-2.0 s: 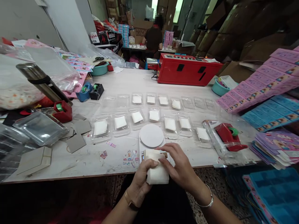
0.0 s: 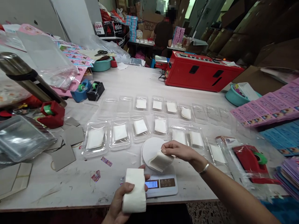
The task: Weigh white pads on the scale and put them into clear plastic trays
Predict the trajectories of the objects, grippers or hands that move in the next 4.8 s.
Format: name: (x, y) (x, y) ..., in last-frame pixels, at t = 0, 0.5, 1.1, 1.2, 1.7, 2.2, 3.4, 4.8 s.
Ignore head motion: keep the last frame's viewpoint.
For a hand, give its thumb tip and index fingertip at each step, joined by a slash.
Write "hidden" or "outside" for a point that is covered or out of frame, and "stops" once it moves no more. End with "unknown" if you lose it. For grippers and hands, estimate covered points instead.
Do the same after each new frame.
thick stack of white pads: (135, 190) (150, 174) (96, 194) (88, 200) (94, 208) (114, 196) (122, 189) (127, 199)
small bundle of white pads: (161, 161) (158, 151) (158, 155) stops
left hand: (135, 186)/(142, 169) (146, 174)/(156, 153) (83, 204)/(113, 153) (76, 213)/(108, 159) (84, 223)/(110, 167) (110, 201)/(124, 165) (118, 190)/(131, 163) (127, 197)/(133, 171)
right hand: (161, 152)/(167, 157) (156, 143)/(160, 149) (204, 163)/(202, 166) (208, 173)/(207, 177) (208, 183)/(207, 186) (158, 165)/(159, 164) (161, 155)/(161, 160) outside/(124, 218)

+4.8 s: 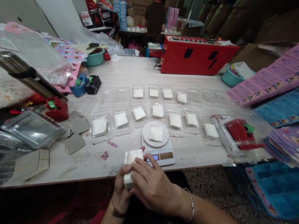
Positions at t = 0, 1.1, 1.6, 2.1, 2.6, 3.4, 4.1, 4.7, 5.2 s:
thick stack of white pads: (132, 166) (145, 161) (148, 162) (146, 159) (134, 159) (119, 167) (129, 166) (141, 151) (131, 144)
white pad: hidden hidden hidden (162, 142) (156, 131) hidden hidden hidden hidden
left hand: (132, 165)/(136, 149) (142, 155)/(148, 141) (145, 150)/(154, 144) (143, 152)/(152, 147) (129, 154)/(141, 142) (112, 165)/(126, 146) (121, 162)/(138, 142) (135, 148)/(151, 134) (124, 141)/(140, 129)
right hand: (133, 189)/(131, 176) (153, 184)/(151, 167) (155, 166)/(156, 172) (170, 136)/(171, 141) (160, 130)/(159, 133) (178, 133)/(176, 134) (174, 133)/(173, 126) (163, 125)/(161, 120) (162, 123)/(161, 120)

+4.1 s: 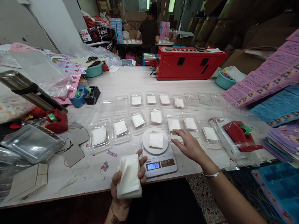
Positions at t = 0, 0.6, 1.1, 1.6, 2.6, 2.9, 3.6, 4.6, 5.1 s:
thick stack of white pads: (129, 177) (140, 160) (130, 153) (127, 155) (150, 173) (153, 173) (154, 173) (152, 171) (141, 167)
left hand: (121, 173)/(138, 150) (134, 157)/(150, 142) (124, 150)/(139, 136) (121, 153)/(137, 138) (148, 166)/(153, 150) (151, 167)/(153, 148) (152, 167)/(154, 148) (153, 170)/(156, 149) (139, 167)/(142, 147)
right hand: (173, 138)/(172, 132) (161, 131)/(160, 127) (161, 129)/(159, 126) (171, 125)/(171, 129) (155, 184)/(157, 180) (156, 168)/(159, 175) (157, 168)/(160, 176) (158, 166)/(159, 173) (178, 145)/(177, 148)

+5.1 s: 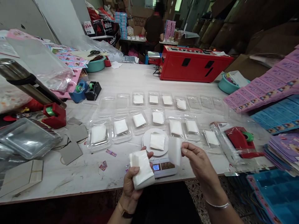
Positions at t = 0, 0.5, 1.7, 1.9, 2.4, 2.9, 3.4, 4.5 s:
thick stack of white pads: (142, 169) (137, 168) (141, 160) (143, 160) (127, 165) (140, 168) (160, 163) (158, 162)
thin white sheet: (175, 151) (156, 140) hidden hidden hidden hidden hidden hidden
left hand: (140, 169)/(143, 148) (132, 170)/(141, 145) (143, 160)/(139, 140) (145, 160)/(140, 141) (121, 168)/(133, 140) (134, 170)/(149, 143) (159, 163)/(158, 144) (157, 160)/(162, 150)
right hand: (181, 149)/(181, 152) (161, 139)/(159, 143) (168, 150)/(165, 137) (168, 150)/(164, 138) (180, 136)/(176, 132) (168, 133)/(165, 129) (156, 137)/(157, 133) (157, 142)/(154, 134)

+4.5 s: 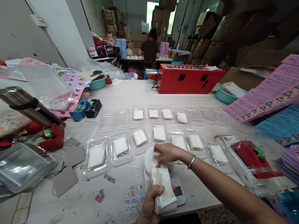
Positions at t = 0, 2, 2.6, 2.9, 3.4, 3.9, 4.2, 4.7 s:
thick stack of white pads: (163, 189) hidden outside outside outside (152, 206) (142, 207) (152, 187)
small bundle of white pads: (158, 156) (123, 118) stops
small bundle of white pads: hidden hidden hidden outside (171, 215) (162, 176) (160, 167) (159, 162)
right hand: (160, 162)/(156, 153) (133, 111)/(133, 112) (189, 223)/(180, 198) (182, 221)/(181, 215) (167, 198)/(171, 199) (161, 166)/(164, 169) (159, 158)/(161, 160) (165, 154)/(163, 148)

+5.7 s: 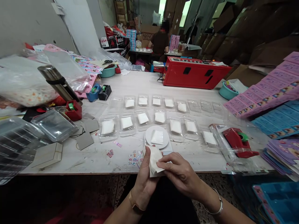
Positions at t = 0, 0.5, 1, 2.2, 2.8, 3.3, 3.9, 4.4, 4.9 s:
thick stack of white pads: (156, 162) (157, 160) (156, 159) (143, 159) (145, 148) (147, 148) (128, 163) (142, 172) (139, 166)
left hand: (148, 147)/(157, 149) (149, 146)/(158, 147) (149, 145)/(158, 146) (140, 152)/(149, 147) (141, 144)/(149, 136) (143, 141)/(148, 135) (122, 157)/(131, 145) (134, 170)/(143, 157) (138, 164)/(141, 151)
right hand: (166, 170)/(157, 166) (164, 166)/(159, 167) (163, 161)/(160, 164) (161, 132)/(166, 137) (157, 132)/(161, 135) (162, 128)/(160, 125) (174, 167)/(173, 159) (148, 187)/(143, 178) (155, 163)/(153, 153)

